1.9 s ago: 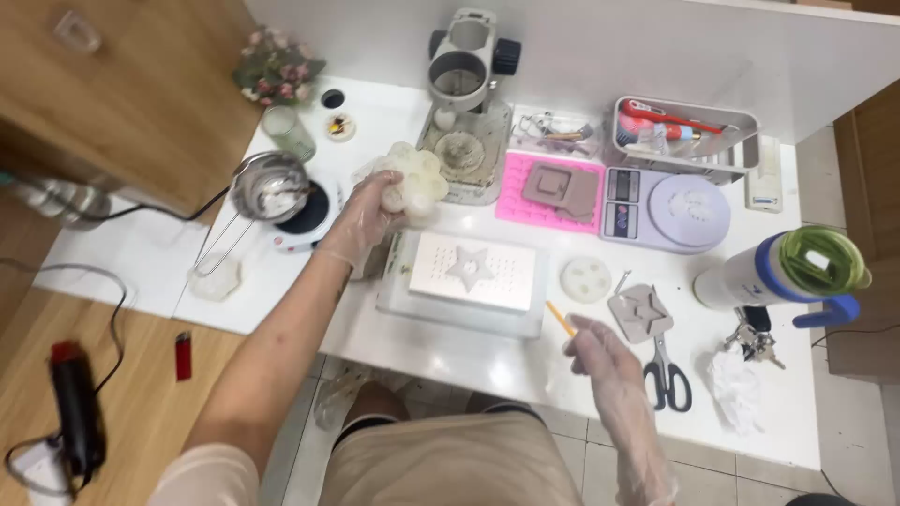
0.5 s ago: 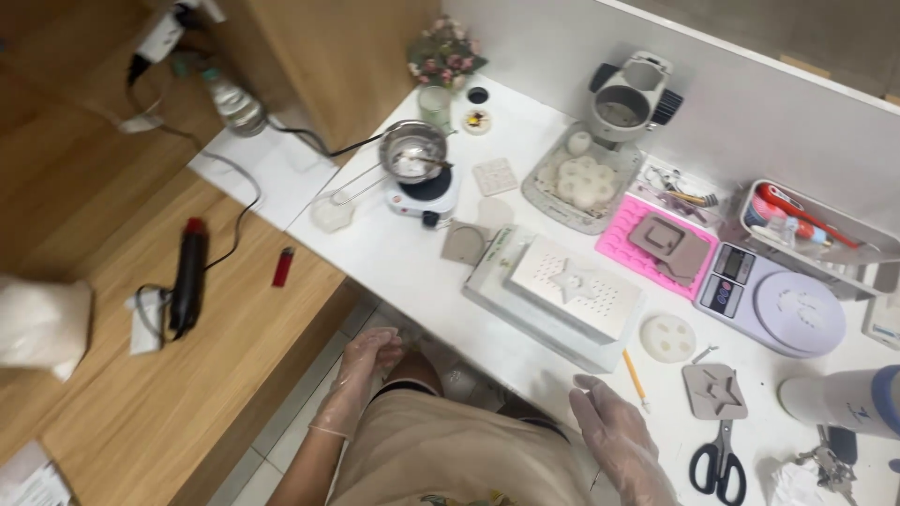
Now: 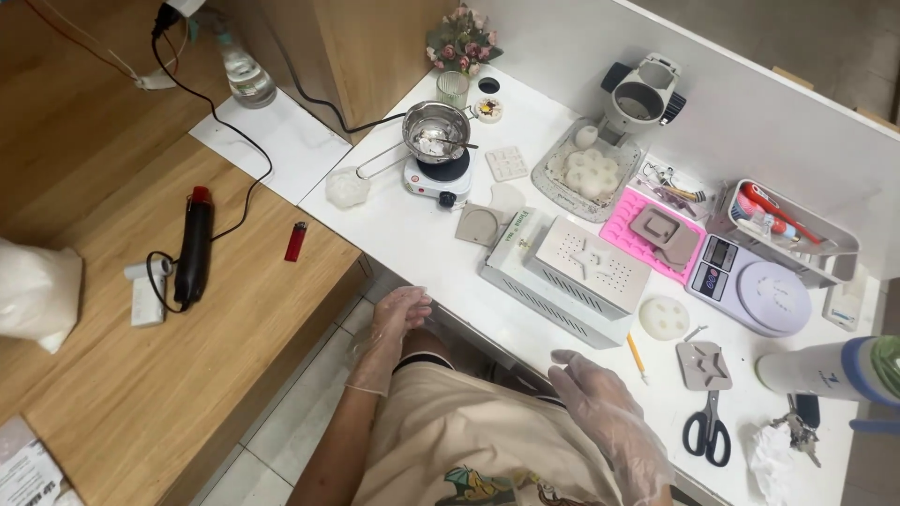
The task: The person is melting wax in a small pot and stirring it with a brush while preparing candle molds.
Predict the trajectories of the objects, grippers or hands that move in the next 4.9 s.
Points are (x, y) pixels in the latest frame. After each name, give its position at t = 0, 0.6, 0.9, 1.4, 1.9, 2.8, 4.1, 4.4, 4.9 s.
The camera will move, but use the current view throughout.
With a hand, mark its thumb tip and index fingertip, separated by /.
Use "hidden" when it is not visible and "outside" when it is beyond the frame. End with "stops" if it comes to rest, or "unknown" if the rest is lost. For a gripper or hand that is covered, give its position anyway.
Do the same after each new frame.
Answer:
thin metal stirring tool: (453, 142) (453, 142) (453, 142) (453, 142) (453, 142) (453, 142) (448, 106) (440, 130) (453, 123)
black hot plate knob: (447, 200) (447, 200) (447, 200) (434, 218) (437, 199) (439, 197) (446, 191) stops
left hand: (418, 293)/(423, 292) (403, 195)/(419, 202) (433, 210)/(439, 214) (437, 222)/(429, 221) (435, 197)/(437, 202) (444, 200)/(440, 200) (370, 203)/(378, 209) (370, 204)/(378, 210) (366, 191)/(381, 207)
right hand: (553, 371)/(559, 357) (465, 282)/(477, 279) (481, 249)/(488, 245) (498, 242)/(499, 243) (404, 194)/(419, 205) (400, 199)/(415, 227) (449, 79)/(448, 85) (441, 108)/(439, 112) (449, 97)/(450, 107)

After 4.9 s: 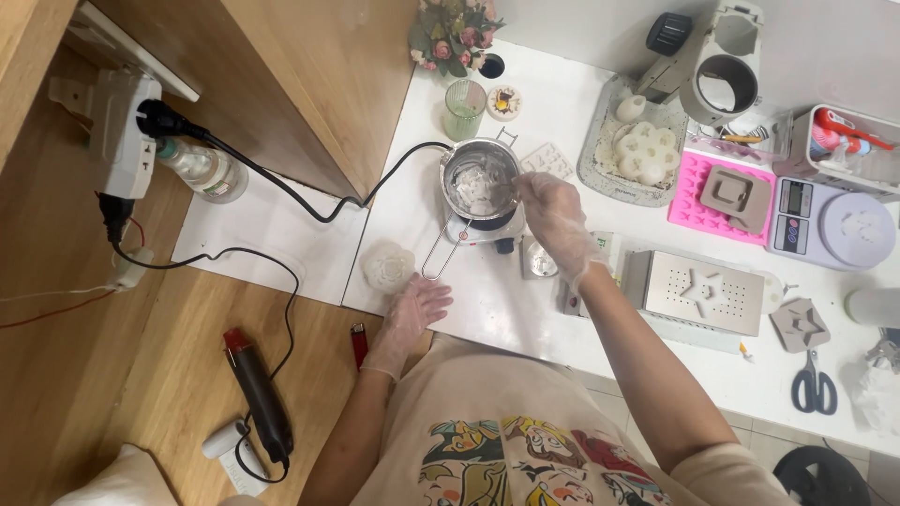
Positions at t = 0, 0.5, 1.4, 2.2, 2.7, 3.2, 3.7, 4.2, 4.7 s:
thin metal stirring tool: (506, 186) (491, 205) (497, 202) (510, 205) (510, 204) (510, 209) (519, 183) stops
left hand: (419, 279)/(437, 284) (465, 241)/(464, 235) (463, 245)/(465, 242) (465, 249)/(466, 242) (467, 250)/(466, 246) (466, 251)/(466, 244) (468, 252)/(467, 246) (470, 247)/(467, 247) (471, 245)/(469, 245)
right hand: (518, 184)/(516, 188) (499, 205)/(504, 210) (504, 208)/(497, 204) (520, 200)/(520, 201) (516, 200)/(516, 199) (514, 214)/(516, 212) (535, 181)/(532, 180) (523, 178)/(526, 180) (523, 181)/(522, 189)

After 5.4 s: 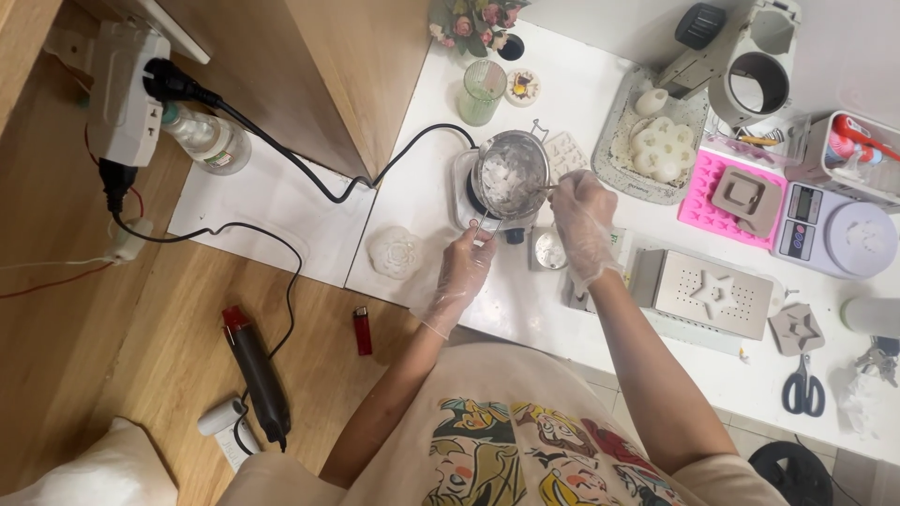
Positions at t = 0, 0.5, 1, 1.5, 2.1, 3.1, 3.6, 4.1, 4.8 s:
thin metal stirring tool: (541, 188) (536, 188) (526, 169) (543, 181) (525, 196) (535, 214) stops
left hand: (494, 243)/(489, 242) (494, 242)/(492, 241) (495, 243)/(492, 244) (489, 241)/(485, 242) (488, 243)/(484, 244) (475, 245)/(481, 259) (480, 242)/(479, 266) (481, 243)/(470, 267) (483, 244)/(471, 266)
right hand: (565, 177)/(553, 188) (571, 187)/(559, 187) (559, 168)/(547, 169) (566, 176)/(555, 181) (543, 190)/(531, 198) (558, 204)/(542, 210) stops

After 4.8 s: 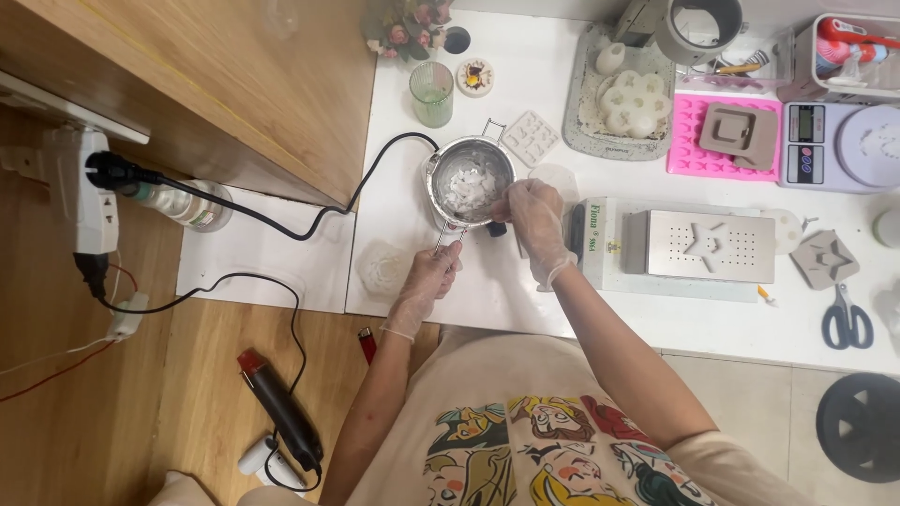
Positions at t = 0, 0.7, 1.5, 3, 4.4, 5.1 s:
thin metal stirring tool: (494, 202) (496, 204) (496, 202) (503, 162) (493, 156) (512, 183)
left hand: (457, 242)/(452, 266) (459, 245)/(452, 267) (459, 242)/(451, 268) (465, 245)/(435, 214) (460, 234)/(442, 205) (465, 233)/(446, 205)
right hand: (515, 183)/(504, 197) (518, 188)/(507, 200) (513, 191)/(502, 197) (518, 178)/(517, 168) (505, 160)/(498, 156) (530, 173)/(520, 178)

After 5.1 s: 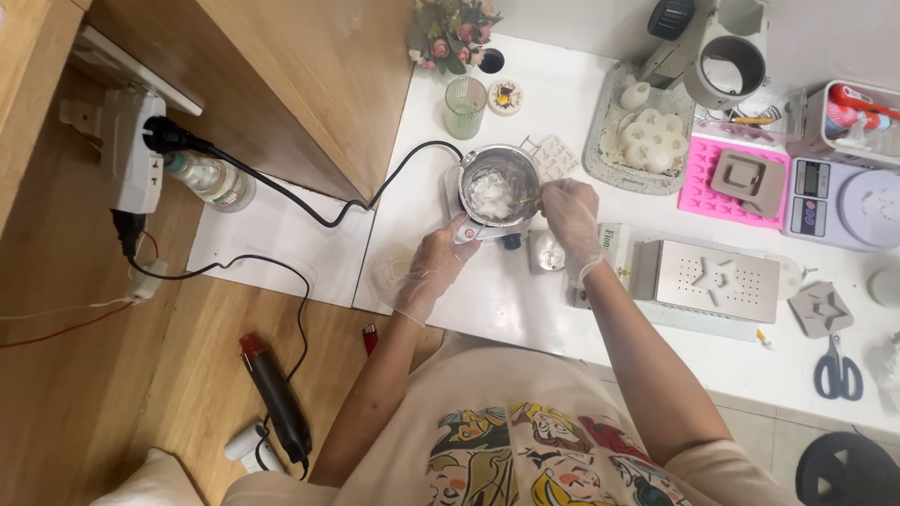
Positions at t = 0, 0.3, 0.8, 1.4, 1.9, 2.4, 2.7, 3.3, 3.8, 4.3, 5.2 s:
thin metal stirring tool: (529, 200) (529, 188) (518, 177) (513, 209) (522, 210) (518, 184) (519, 192) (518, 178) stops
right hand: (547, 193)/(537, 197) (545, 178)/(541, 184) (531, 183)/(527, 191) (539, 196)/(528, 208) (540, 195)/(531, 207) (532, 177)/(523, 179) (537, 189)/(534, 192) (540, 173)/(534, 173) (546, 179)/(537, 184) (544, 172)/(539, 179) (531, 177)/(523, 181)

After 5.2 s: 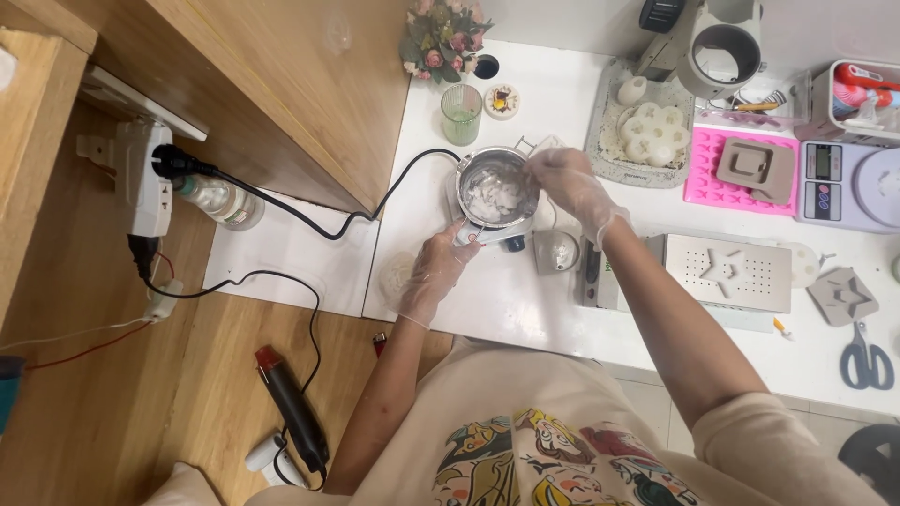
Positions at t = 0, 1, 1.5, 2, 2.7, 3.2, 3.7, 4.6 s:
thin metal stirring tool: (517, 169) (510, 176) (511, 173) (509, 173) (517, 169) (501, 177) (511, 173) (490, 184)
right hand: (527, 172)/(520, 177) (521, 169)/(517, 175) (527, 168)/(521, 173) (521, 168)/(518, 173) (527, 159)/(520, 166) (516, 164)/(512, 171) (526, 163)/(517, 167) (508, 170)/(507, 177)

